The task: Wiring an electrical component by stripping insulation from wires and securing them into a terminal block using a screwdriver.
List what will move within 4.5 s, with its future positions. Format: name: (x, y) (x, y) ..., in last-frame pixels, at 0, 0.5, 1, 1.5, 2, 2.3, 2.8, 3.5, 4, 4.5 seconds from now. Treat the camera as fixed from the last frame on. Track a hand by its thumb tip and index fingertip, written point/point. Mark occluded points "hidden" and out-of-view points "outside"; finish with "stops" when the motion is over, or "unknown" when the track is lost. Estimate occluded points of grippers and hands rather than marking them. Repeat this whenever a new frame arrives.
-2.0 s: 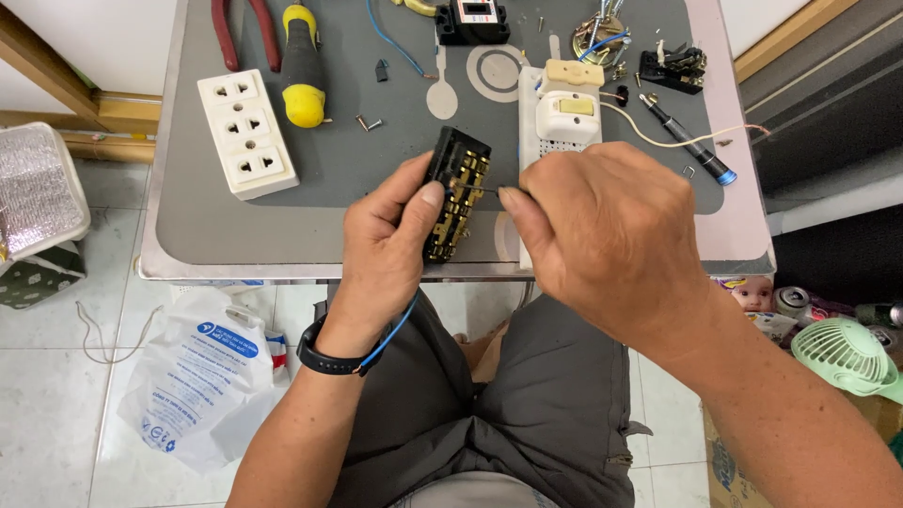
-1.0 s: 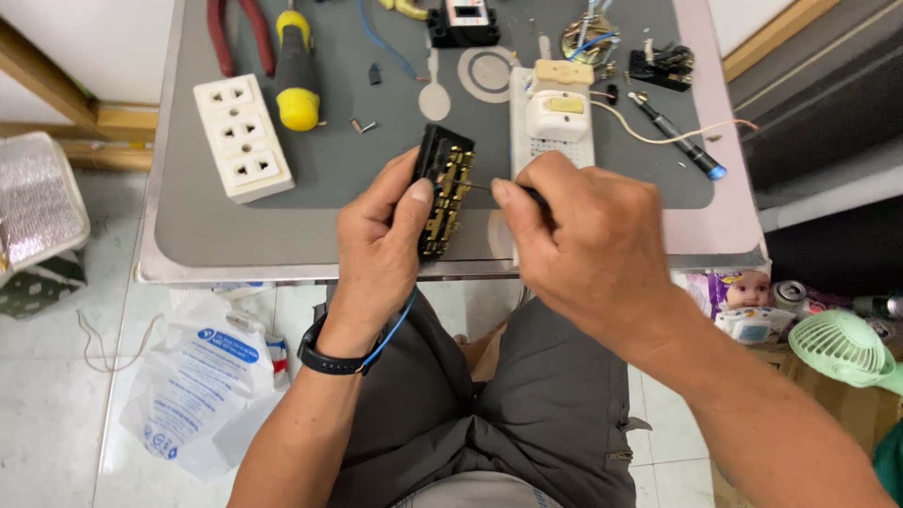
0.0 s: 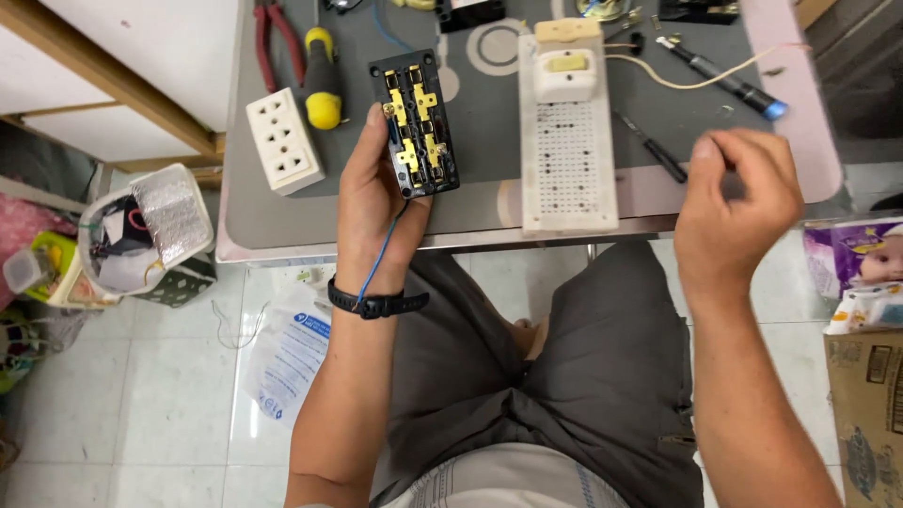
black socket base with brass terminals: (416, 124) (496, 134) (676, 93) (712, 89) (692, 120) (670, 163) (616, 183) (675, 193) (695, 193) (640, 196)
white perforated board with switch: (567, 134) (567, 134) (567, 134) (567, 134) (567, 134) (567, 134) (559, 135) (586, 133) (599, 130) (564, 180)
short blue wire: (381, 254) (432, 287) (566, 219) (594, 102) (605, 149) (584, 187) (567, 236) (637, 187) (636, 195) hidden
long white wire: (691, 85) (691, 85) (691, 85) (691, 85) (691, 85) (691, 85) (691, 85) (697, 64) (682, 59) (641, 69)
left hand: (380, 113)/(407, 98) (461, 126)/(493, 109) (549, 256)/(557, 244) (537, 104)/(528, 145) (577, 135)/(534, 164) (548, 154)/(523, 177) (552, 180)/(557, 158) (580, 181)/(586, 151) (555, 195)/(569, 195) (565, 298)/(573, 304)
right hand: (707, 149)/(696, 147) (497, 199)/(516, 115) (605, 170)/(653, 90) (710, 109)/(731, 33) (691, 145)/(707, 94) (664, 190)/(653, 153) (629, 216)/(624, 189) (694, 226)/(669, 212) (718, 226)/(688, 209) (628, 213)/(667, 174)

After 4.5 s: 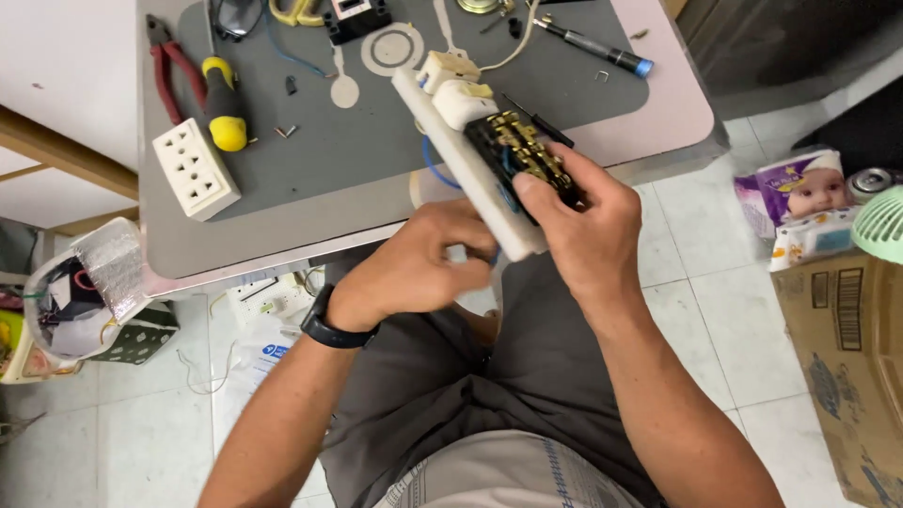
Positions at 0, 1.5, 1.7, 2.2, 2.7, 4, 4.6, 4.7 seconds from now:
black socket base with brass terminals: (525, 162) (553, 265) (540, 227) (435, 146) (421, 147) (394, 138) (367, 137) (371, 137)
small black screwdriver: (545, 126) (545, 126) (545, 126) (545, 126) (545, 126) (539, 114) (522, 115) (522, 115)
white perforated board with switch: (466, 162) (495, 211) (483, 176) (415, 88) (397, 89) (392, 95) (382, 102) (386, 102)
short blue wire: hidden (532, 280) (509, 244) hidden hidden hidden (419, 149) (419, 149)
left hand: (475, 268)/(483, 272) (412, 304)/(446, 272) (419, 279)/(447, 250) (383, 140)/(415, 147) (371, 133)/(399, 131) (382, 121)/(377, 99) (408, 175)/(349, 86) (401, 186)/(356, 89)
right hand: (515, 179)/(546, 138) (556, 264)/(524, 228) (533, 231)/(521, 184) (400, 162)/(461, 56) (402, 151)/(444, 73) (558, 105)/(564, 92) (539, 63)/(578, 86) (526, 40)/(549, 53)

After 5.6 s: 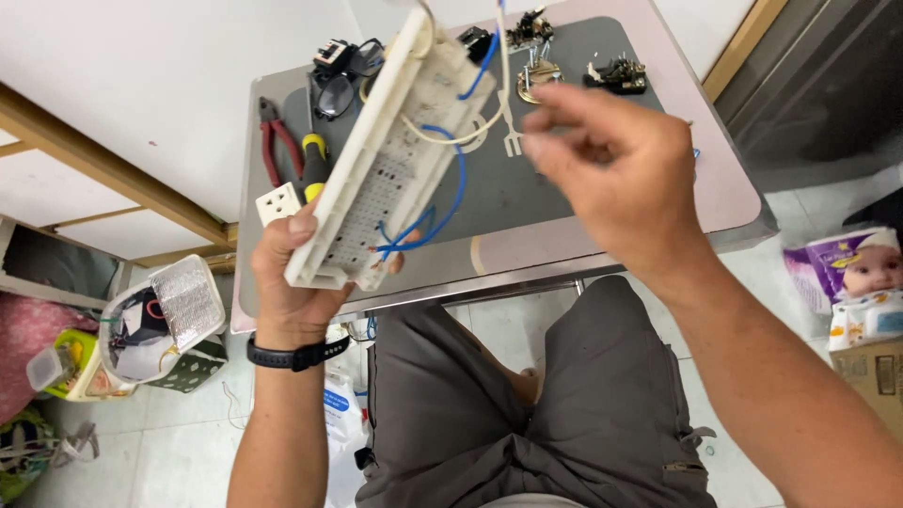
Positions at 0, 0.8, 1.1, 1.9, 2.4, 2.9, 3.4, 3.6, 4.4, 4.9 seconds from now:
black socket base with brass terminals: hidden hidden (382, 197) hidden hidden hidden hidden hidden (421, 175) (418, 194)
white perforated board with switch: (395, 155) (411, 189) (423, 203) (425, 195) (425, 198) (429, 203) (431, 202) (430, 199) (429, 198) (452, 204)
short blue wire: (402, 236) (422, 262) (422, 259) (428, 250) (428, 249) (432, 244) (434, 244) (434, 242) (433, 240) hidden
long white wire: (504, 78) (460, 46) (459, 91) hidden hidden hidden hidden hidden hidden hidden
left hand: (315, 228)/(381, 172) (341, 227)/(411, 192) (366, 220)/(422, 197) (410, 201)/(425, 200) (411, 186)/(418, 197) (421, 178)/(428, 196) (424, 180)/(433, 191) (424, 178)/(433, 191) (424, 179)/(434, 190) (447, 192)/(435, 192)
right hand: (532, 140)/(533, 95) (455, 246)/(429, 242) (469, 217)/(456, 207) (446, 219)/(443, 231) (441, 220)/(443, 237) (442, 223)/(443, 242) (446, 216)/(446, 233) (442, 217)/(447, 234) (440, 212)/(446, 233) (453, 219)/(466, 252)

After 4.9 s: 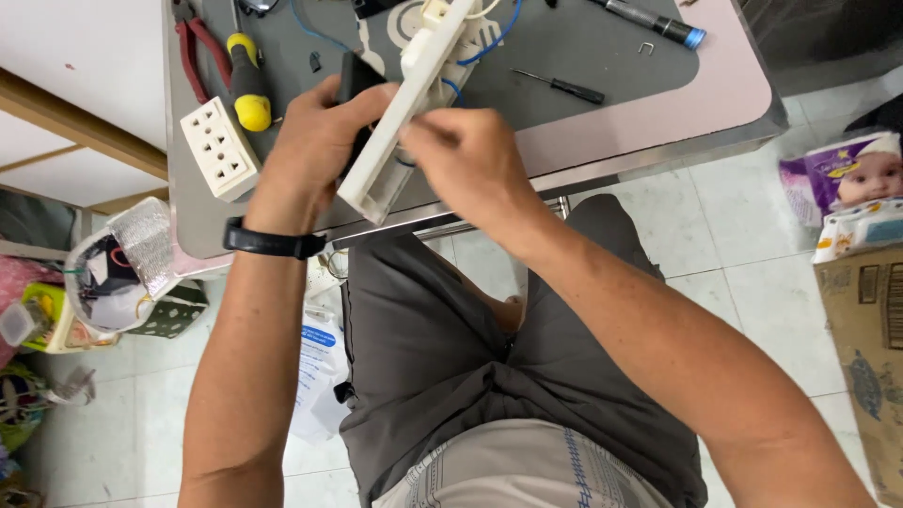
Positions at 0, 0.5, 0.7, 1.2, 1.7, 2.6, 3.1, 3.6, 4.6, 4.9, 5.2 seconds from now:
black socket base with brass terminals: (358, 92) (334, 79) stops
white perforated board with switch: (405, 106) (405, 110) (398, 107) (399, 96) (391, 88) (391, 83) (377, 75) (362, 115) (374, 94) stops
long white wire: hidden outside outside outside outside outside outside outside (419, 24) stops
left hand: (397, 90)/(387, 94) (354, 76)/(343, 82) (376, 124)/(374, 119) (318, 103)/(347, 129) (374, 143)/(337, 96) (356, 153)/(341, 107) (355, 153)/(339, 102) (348, 143)/(330, 96) (349, 147)/(328, 104) stops
right hand: (404, 123)/(423, 165) (402, 121)/(402, 133) (381, 118)/(393, 131) (375, 110)/(390, 126) outside outside outside (358, 44)/(391, 75) (373, 96)/(394, 118) (381, 93)/(406, 120) (381, 106)/(407, 129)

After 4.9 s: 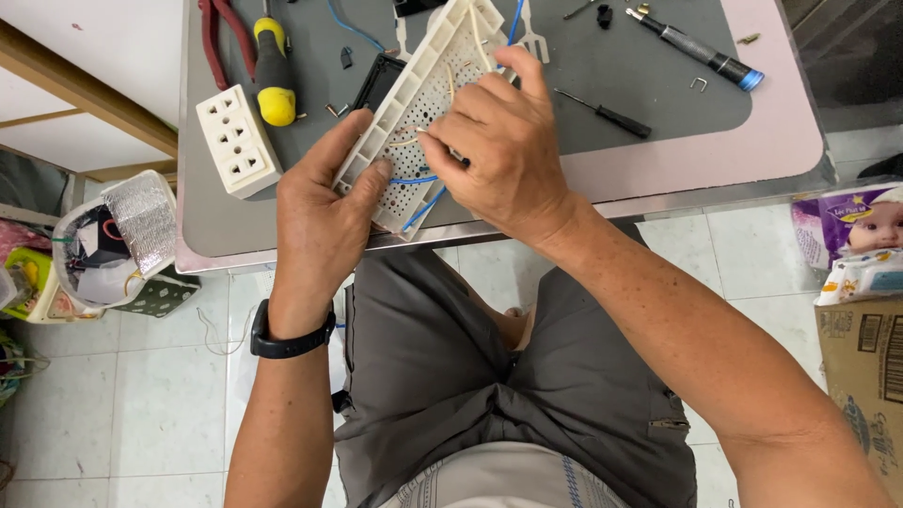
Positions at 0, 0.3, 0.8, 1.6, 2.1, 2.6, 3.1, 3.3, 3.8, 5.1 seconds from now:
white perforated board with switch: (420, 113) (421, 115) (427, 116) (462, 109) (525, 115) (531, 111) (533, 119) stops
long white wire: (478, 42) (478, 45) (483, 44) (527, 58) (553, 42) (560, 32) (550, 69) (547, 82) (539, 112) (532, 127)
left hand: (383, 165)/(368, 117) (388, 166)/(370, 117) (400, 168)/(388, 117) (448, 192)/(428, 141) (528, 241)/(504, 173) (520, 137)/(509, 182) (530, 102)/(493, 124) (531, 105)/(496, 141) (519, 102)/(513, 139) (440, 15)/(448, 42)
right hand: (426, 114)/(451, 147) (424, 127)/(450, 155) (447, 117)/(473, 158) (457, 148)/(462, 140) (521, 185)/(563, 68) (559, 167)/(593, 62) (533, 172)/(545, 132) (513, 157)/(539, 126) (538, 126)/(520, 115) (534, 140)/(533, 144)

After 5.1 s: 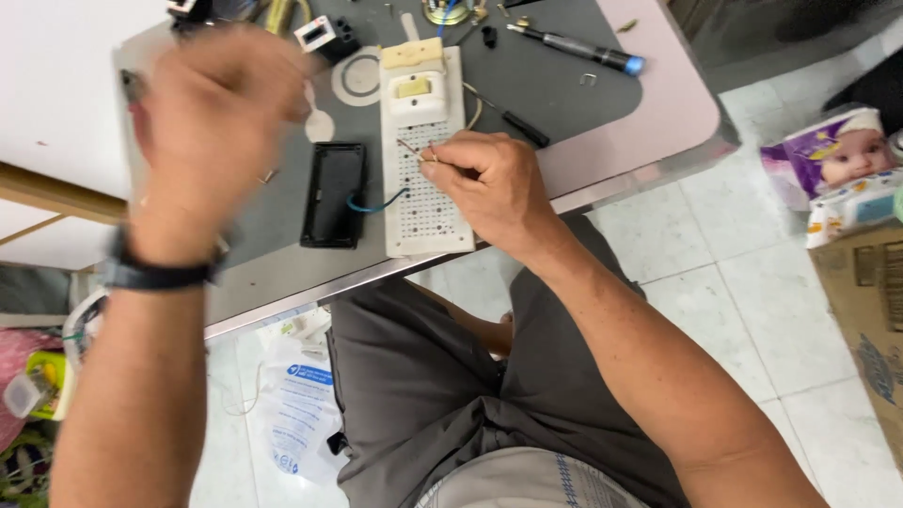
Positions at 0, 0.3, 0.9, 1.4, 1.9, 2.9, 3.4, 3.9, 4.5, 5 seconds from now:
long white wire: (423, 155) (436, 149) (417, 154) (427, 150) (424, 144) (432, 141) (440, 149) (438, 143) (435, 153) (436, 151)
left hand: (296, 82)/(309, 104) (433, 157)/(439, 144) (365, 61)/(371, 94) (425, 144)/(418, 152) (406, 117)/(395, 120) (416, 82)/(398, 127) (428, 137)/(427, 158) (420, 84)/(417, 118) (426, 96)/(404, 157) (422, 153)/(435, 157)
right hand: (422, 168)/(423, 172) (425, 161)/(462, 189) (424, 160)/(423, 170) (426, 159)/(444, 188) (427, 157)/(427, 168) (434, 153)/(437, 172) (434, 153)/(447, 181) (434, 155)/(433, 164) stops

